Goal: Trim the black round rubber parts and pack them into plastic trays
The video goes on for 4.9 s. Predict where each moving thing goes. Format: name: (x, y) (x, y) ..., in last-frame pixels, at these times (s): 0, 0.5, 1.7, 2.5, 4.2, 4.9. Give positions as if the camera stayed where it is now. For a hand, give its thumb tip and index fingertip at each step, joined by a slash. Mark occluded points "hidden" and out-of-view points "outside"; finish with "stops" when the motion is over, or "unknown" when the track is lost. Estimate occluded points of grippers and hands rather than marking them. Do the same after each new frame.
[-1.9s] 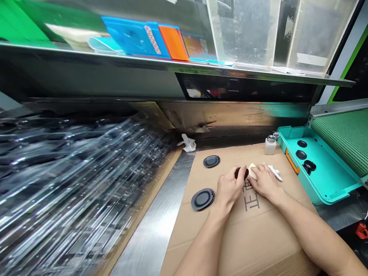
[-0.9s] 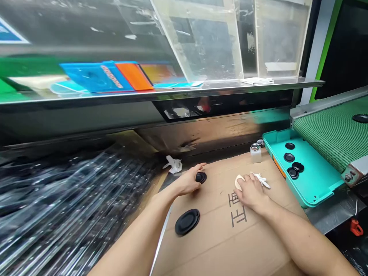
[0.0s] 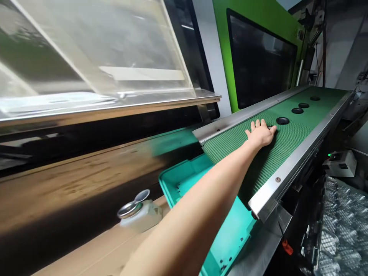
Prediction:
black round rubber part: (269, 128) outside outside outside outside outside
small white cloth: (151, 269) (151, 269) (151, 269) (151, 269) (133, 263) outside
left hand: (276, 127)/(269, 125) (83, 244)/(98, 232) outside outside outside outside

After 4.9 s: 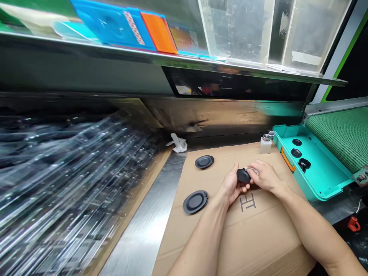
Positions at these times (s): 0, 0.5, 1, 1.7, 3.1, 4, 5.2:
black round rubber part: (243, 176) (246, 180) (250, 184) (251, 183) (237, 170) (233, 166) (199, 199)
small white cloth: (252, 170) (252, 172) hidden hidden (278, 173) stops
right hand: (248, 170)/(246, 171) (250, 172)/(251, 176) (253, 174)/(254, 178) (255, 175)/(255, 179) (242, 173)/(242, 164) (246, 176)/(247, 173) (247, 174)/(248, 171)

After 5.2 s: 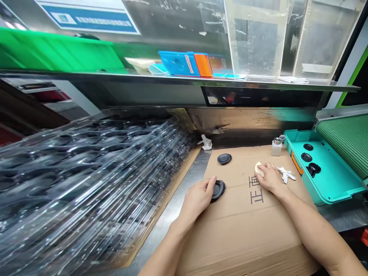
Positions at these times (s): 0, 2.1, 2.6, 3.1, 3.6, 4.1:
black round rubber part: (315, 167) hidden (274, 162) (247, 169) (249, 169) (251, 168)
cream half-round sponge: (259, 168) hidden hidden (251, 167) (249, 166) (263, 156)
left hand: (216, 178)/(216, 188) (331, 174)/(326, 168) (281, 154)/(278, 146) (243, 160)/(250, 161) (248, 162)/(256, 161) (247, 161)/(253, 161)

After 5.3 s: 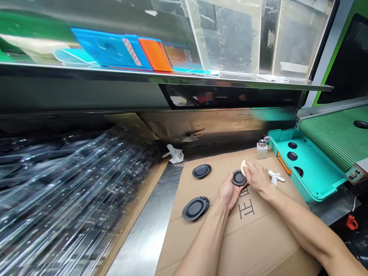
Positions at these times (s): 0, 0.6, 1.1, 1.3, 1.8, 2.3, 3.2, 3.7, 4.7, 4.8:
black round rubber part: (239, 178) (237, 182) (231, 176) (226, 175) (235, 179) (241, 184) (246, 190) (245, 188) (237, 182) (238, 182)
cream half-round sponge: (244, 167) (237, 179) (247, 171) stops
small white cloth: (276, 178) (276, 178) (276, 178) (272, 177) (260, 176) (251, 177) hidden hidden (259, 187) (257, 188)
left hand: (231, 172)/(241, 168) (232, 172)/(241, 168) (222, 170)/(231, 165) (216, 168)/(226, 163) (230, 172)/(244, 172) (238, 172)/(250, 181) (247, 174)/(252, 191) (247, 174)/(251, 193) (235, 173)/(247, 180) (235, 173)/(247, 181)
right hand: (242, 173)/(242, 169) (242, 175)/(244, 171) (247, 170)/(248, 166) (262, 168)/(262, 166) (256, 165)/(254, 166) (246, 176)/(246, 181) (250, 182)/(250, 185) (250, 181)/(249, 185) (250, 175)/(252, 182) (249, 176)/(250, 183)

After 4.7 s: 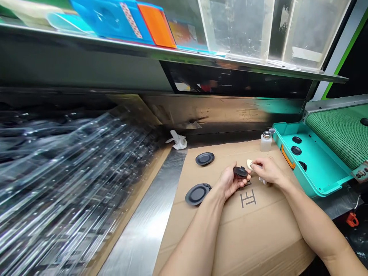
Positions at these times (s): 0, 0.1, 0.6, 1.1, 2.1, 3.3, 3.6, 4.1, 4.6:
black round rubber part: (240, 172) (241, 172) (248, 177) (248, 179) (237, 170) (231, 163) (233, 164) (238, 167) (238, 166)
cream half-round sponge: (250, 163) (250, 163) (250, 163) (250, 163) (256, 159) (260, 159) stops
small white cloth: (262, 179) (260, 180) hidden hidden (285, 175) (277, 179) (271, 149) (268, 135) (268, 134)
left hand: (238, 163)/(250, 171) (238, 163)/(250, 172) (247, 163)/(254, 178) (250, 162)/(254, 178) (233, 162)/(246, 166) (223, 158)/(234, 150) (227, 158)/(237, 152) (233, 159)/(242, 156) (233, 158)/(241, 154)
right hand: (254, 165)/(255, 173) (252, 167)/(253, 174) (252, 171)/(252, 176) (252, 171)/(253, 176) (253, 164)/(252, 158) (271, 172)/(271, 167) (273, 152)/(269, 148) (270, 136)/(268, 136) (271, 135)/(268, 135)

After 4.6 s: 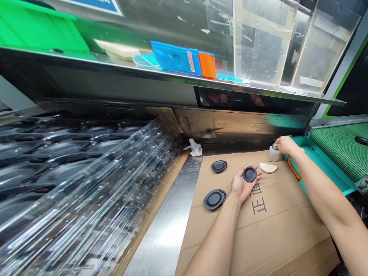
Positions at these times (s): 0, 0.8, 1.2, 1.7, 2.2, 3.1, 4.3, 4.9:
small white cloth: (275, 146) (249, 175) (250, 177) (255, 171) (255, 173) (254, 171) (257, 171) (252, 179)
right hand: (278, 146)/(276, 147) (250, 178)/(245, 178) (251, 180)/(247, 180) (256, 173)/(253, 175) (256, 173)/(254, 175) (256, 173)/(254, 175) (258, 172)/(256, 174) (255, 178)/(254, 179)

